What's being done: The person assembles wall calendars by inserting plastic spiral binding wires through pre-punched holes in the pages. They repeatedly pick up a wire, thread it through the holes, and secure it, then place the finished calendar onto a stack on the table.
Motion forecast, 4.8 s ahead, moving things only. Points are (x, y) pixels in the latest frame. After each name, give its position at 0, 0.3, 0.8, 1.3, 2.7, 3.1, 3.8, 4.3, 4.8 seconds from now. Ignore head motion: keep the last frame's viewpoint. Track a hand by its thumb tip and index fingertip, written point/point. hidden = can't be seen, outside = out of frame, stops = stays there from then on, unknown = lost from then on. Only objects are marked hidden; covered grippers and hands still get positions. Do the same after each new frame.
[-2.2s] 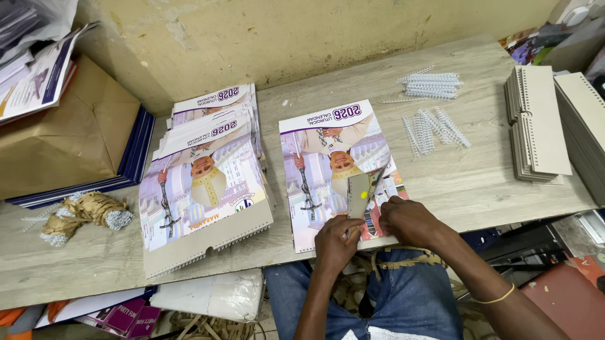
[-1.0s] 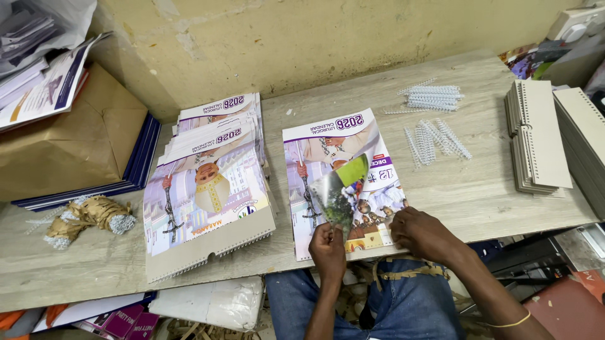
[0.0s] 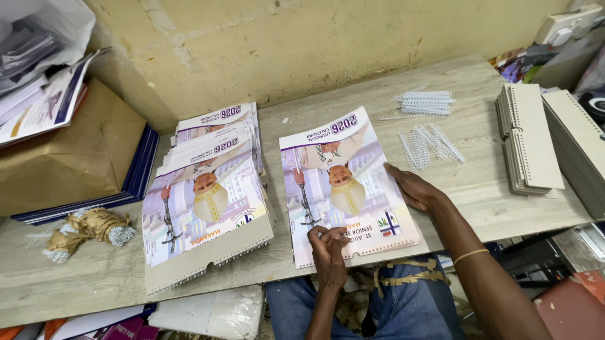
2026 liturgical wall calendar: (346, 185) (364, 173) (372, 127) (357, 217) (346, 202) stops
grey punched cardboard strip: (538, 135) (538, 135) (538, 135) (538, 135) (433, 154) (402, 183) (367, 256) stops
grey punched cardboard strip: hidden hidden hidden hidden (485, 125) (448, 169) (448, 169) (467, 158) (511, 111)
left hand: (336, 233)/(330, 231) (310, 218)/(282, 207) (318, 195)/(315, 189) (314, 245)/(315, 239) (316, 276)/(323, 282) (316, 274)/(324, 278) (306, 281)/(312, 279) stops
right hand: (384, 166)/(376, 184) (411, 178)/(402, 169) (420, 191)/(418, 184) (413, 226)/(407, 233) (462, 203)/(474, 187) (428, 231)/(432, 198) (409, 256)/(389, 232) (429, 198)/(405, 185) (560, 164)/(545, 147)

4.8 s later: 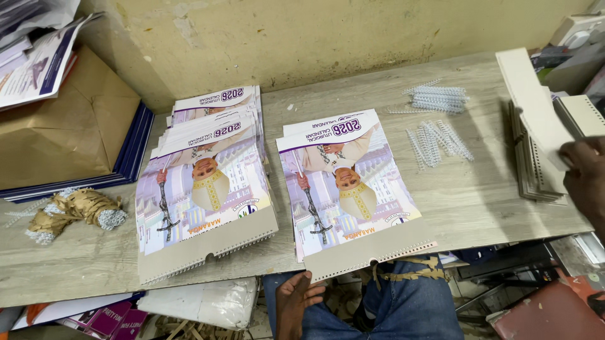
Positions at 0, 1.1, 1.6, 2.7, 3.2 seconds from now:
grey punched cardboard strip: (371, 249) (371, 253) (359, 257) (373, 248) (376, 252)
grey punched cardboard strip: (531, 109) (491, 163) stops
white spiral binding wire: (409, 111) (388, 117) (392, 212) (346, 280) (344, 278)
left hand: (308, 272)/(311, 271) (308, 277)/(308, 276) (310, 274)/(314, 273) (325, 282)/(322, 272) (324, 279)/(323, 277)
right hand: (576, 166)/(562, 148) (402, 127)/(398, 126) (386, 213)/(372, 216) (326, 278)/(352, 281) (345, 275)/(346, 282)

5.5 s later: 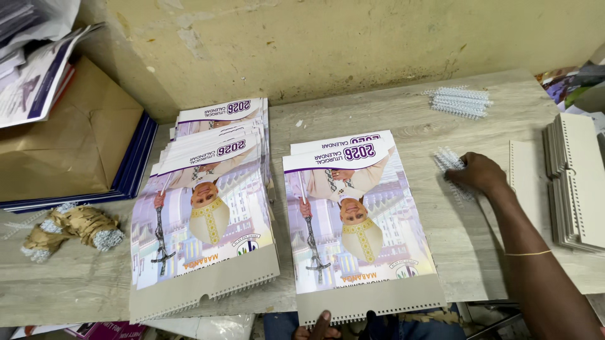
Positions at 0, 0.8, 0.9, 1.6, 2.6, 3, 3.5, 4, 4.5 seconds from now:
2026 liturgical wall calendar: (357, 222) (358, 230) (357, 231) (348, 235) (355, 235) (354, 239) (341, 252) (172, 222) (184, 246)
grey punched cardboard strip: (371, 299) (371, 302) (371, 302) (357, 307) (362, 307) (358, 309) (371, 305) (186, 296) (200, 289)
white spiral binding wire: (333, 319) (334, 323) (334, 323) (319, 326) (324, 328) (319, 330) (343, 318) (131, 338) (163, 326)
white spiral binding wire: hidden hidden (455, 176) (407, 298) (400, 322) (395, 325) outside (238, 291) (241, 280)
bunch of white binding wires: (454, 172) (428, 223) stops
left hand: (309, 327)/(337, 325) (329, 315)/(335, 327) (329, 314)/(336, 325) (349, 313)/(357, 313) (378, 317)/(379, 327) (373, 316)/(368, 327) (348, 321)/outside (149, 301)/(159, 310) (169, 304)/(200, 327)
right hand: (444, 174)/(462, 169) (485, 164)/(487, 163) (465, 181)/(465, 183) (404, 289)/(408, 303) (394, 309)/(389, 321) (409, 306)/(400, 312) (397, 316)/(395, 315) (250, 271)/(245, 304) (401, 227)/(404, 199)

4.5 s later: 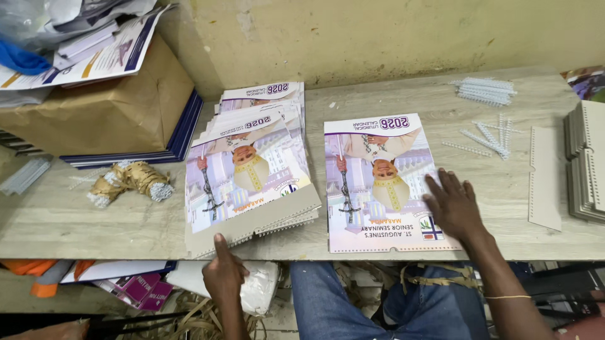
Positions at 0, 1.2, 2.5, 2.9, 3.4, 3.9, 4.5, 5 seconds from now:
2026 liturgical wall calendar: (386, 182) (400, 176) (403, 177) (447, 151) (443, 155) (406, 189) (393, 202) (391, 203)
left hand: (224, 236)/(247, 261) (363, 220)/(366, 227) (386, 219)/(378, 210) (367, 185)/(364, 198) (356, 207)/(350, 224) (346, 259)/(342, 267) (340, 267)/(341, 268) (338, 267)/(340, 267)
right hand: (429, 194)/(432, 172) (440, 228)/(452, 220) (429, 172)/(426, 168) (490, 188)/(482, 192) (467, 216)/(460, 218) (443, 218)/(432, 217) (592, 185)/outside (593, 176)/outside

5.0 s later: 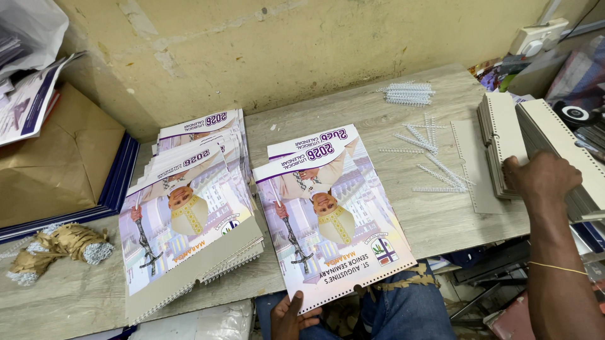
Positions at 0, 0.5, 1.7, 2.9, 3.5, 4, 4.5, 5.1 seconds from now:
2026 liturgical wall calendar: (331, 219) (331, 219) (326, 213) (332, 211) (331, 208) (331, 212) (331, 209) (332, 207)
grey punched cardboard strip: (508, 135) (528, 137) (348, 274) (354, 270) (348, 270) stops
white spiral binding wire: (438, 190) (438, 190) (438, 190) (438, 169) (365, 266) (335, 296) (335, 294) (331, 291)
left hand: (300, 291)/(305, 289) (301, 289)/(303, 289) (297, 294)/(303, 293) (300, 294)/(303, 292) (302, 292)/(310, 290) (302, 291)/(310, 287) (315, 298)/(309, 288) (313, 295)/(312, 288)
right hand: (505, 158)/(529, 173) (523, 147)/(541, 151) (394, 261)/(380, 233) (436, 163)/(439, 165) (354, 270)/(358, 279) (324, 302)/(325, 307) (325, 300)/(344, 314) (352, 287)/(364, 288)

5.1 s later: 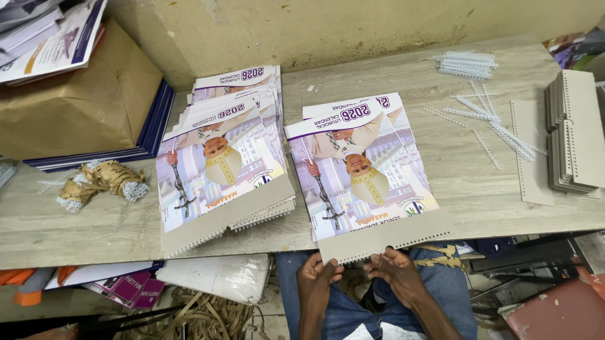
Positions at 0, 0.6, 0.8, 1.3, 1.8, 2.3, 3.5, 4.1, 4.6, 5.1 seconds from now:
2026 liturgical wall calendar: (364, 178) (362, 177) (361, 176) (361, 179) (359, 181) (356, 183) (355, 186) stops
grey punched cardboard strip: (384, 237) (381, 236) (380, 234) (381, 235) (377, 241) (367, 246) stops
white spiral binding wire: (354, 259) (353, 257) (350, 254) (354, 257) (347, 262) (335, 265) stops
white spiral binding wire: (487, 149) (487, 149) (487, 149) (487, 149) (487, 149) (483, 139) (405, 254) (402, 254) (398, 256) (403, 255)
left hand: (336, 261)/(334, 254) (331, 256)/(330, 252) (332, 256)/(327, 251) (344, 254)/(343, 262) (347, 253)/(349, 256) (355, 251)/(364, 258) (365, 252)/(370, 255) (377, 258)/(379, 263) (378, 258)/(381, 264) (373, 250)/(381, 261)
right hand: (375, 259)/(387, 261) (376, 250)/(374, 257) (374, 246)/(377, 268) (365, 264)/(370, 283) (435, 183)/(440, 195) (462, 153)/(478, 159) (389, 257)/(397, 259) (394, 256)/(399, 262) (418, 243)/(418, 251) (390, 271)/(404, 289)

